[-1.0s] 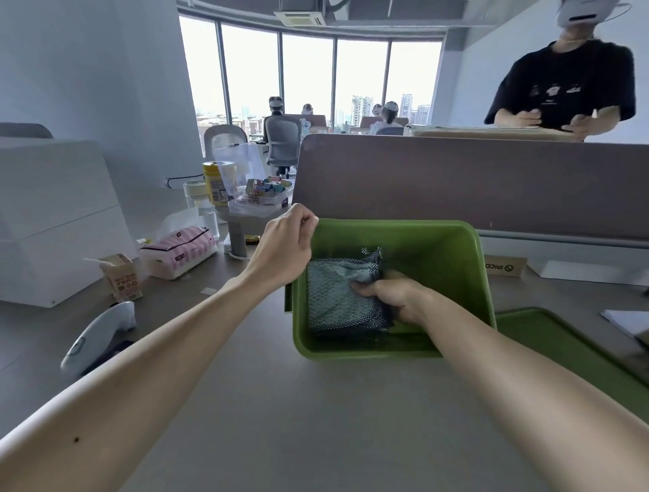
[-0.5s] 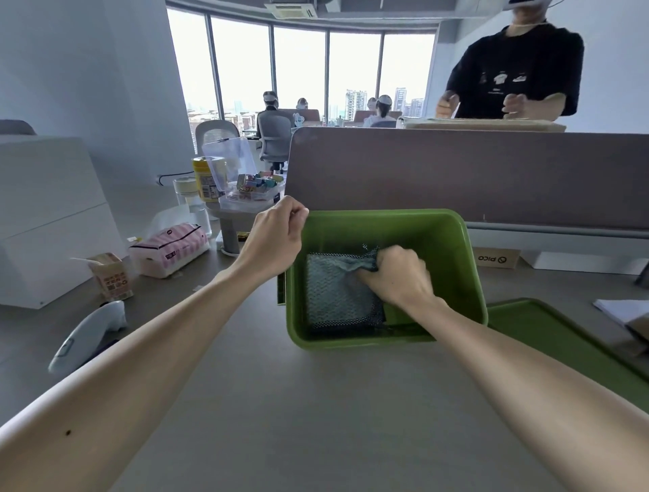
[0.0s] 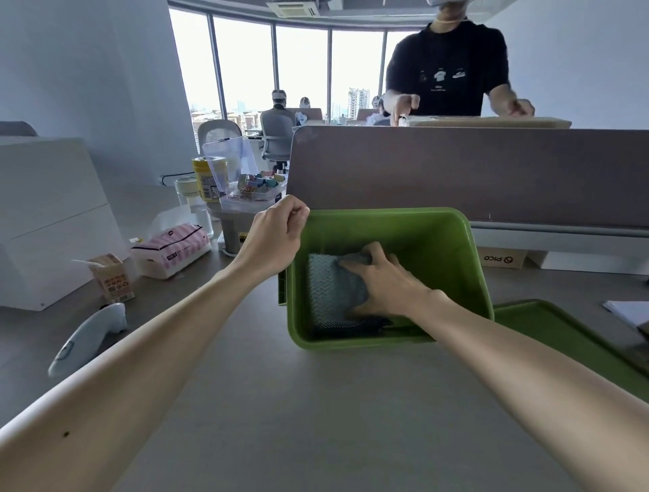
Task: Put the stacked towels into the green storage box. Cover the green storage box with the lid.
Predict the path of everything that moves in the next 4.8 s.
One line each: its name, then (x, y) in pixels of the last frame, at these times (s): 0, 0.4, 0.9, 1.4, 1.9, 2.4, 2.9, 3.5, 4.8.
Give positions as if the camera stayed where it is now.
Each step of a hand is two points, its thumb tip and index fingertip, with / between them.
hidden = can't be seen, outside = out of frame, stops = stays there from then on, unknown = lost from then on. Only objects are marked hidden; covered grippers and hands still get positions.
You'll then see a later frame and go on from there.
folded grey-green towels: (343, 291) (338, 289) (353, 283) (353, 283) hidden hidden hidden hidden hidden
green storage box: (386, 278) (383, 273) (380, 272) (398, 302) (409, 317) stops
green box lid: (573, 350) (573, 350) (573, 350) (573, 350) (573, 350) (573, 350) (573, 350) (583, 378) (633, 244)
left hand: (303, 207)/(305, 216) (302, 203)/(305, 210) (307, 200)/(310, 201) (332, 223)/(330, 225) (502, 245)/(489, 247) (612, 463)/(608, 437) outside/(615, 441) (576, 455)/(577, 439) (595, 112)/(559, 134)
right hand: (347, 314)/(339, 260) (340, 305)/(335, 256) (434, 223)/(443, 199) (470, 249)/(474, 237) (582, 285)/(614, 305) outside outside (643, 387)/outside outside

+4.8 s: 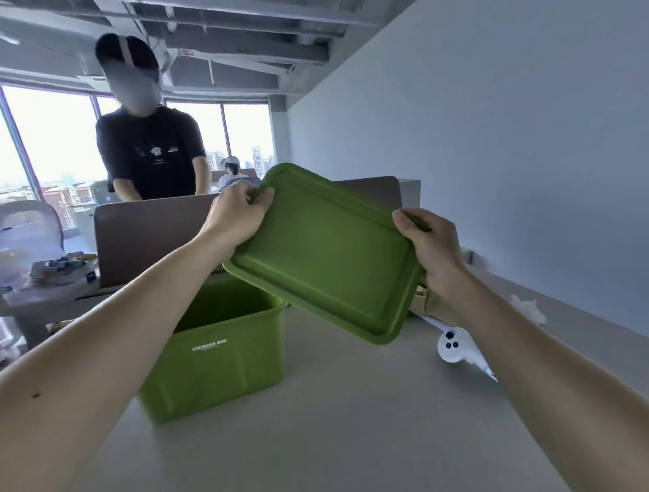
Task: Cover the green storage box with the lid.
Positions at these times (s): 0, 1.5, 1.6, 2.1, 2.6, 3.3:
green box lid: (327, 253) (209, 302) (209, 302) (209, 304) (215, 305) (207, 301)
left hand: (271, 184)/(266, 197) (128, 300)/(120, 319) (128, 302)/(115, 321) (127, 304)/(114, 323) (182, 293)/(171, 279) (179, 313)/(145, 302)
right hand: (391, 215)/(390, 214) (276, 273)/(282, 281) (276, 276)/(282, 282) (281, 281)/(285, 287) (233, 282)/(241, 264) (232, 298)/(257, 269)

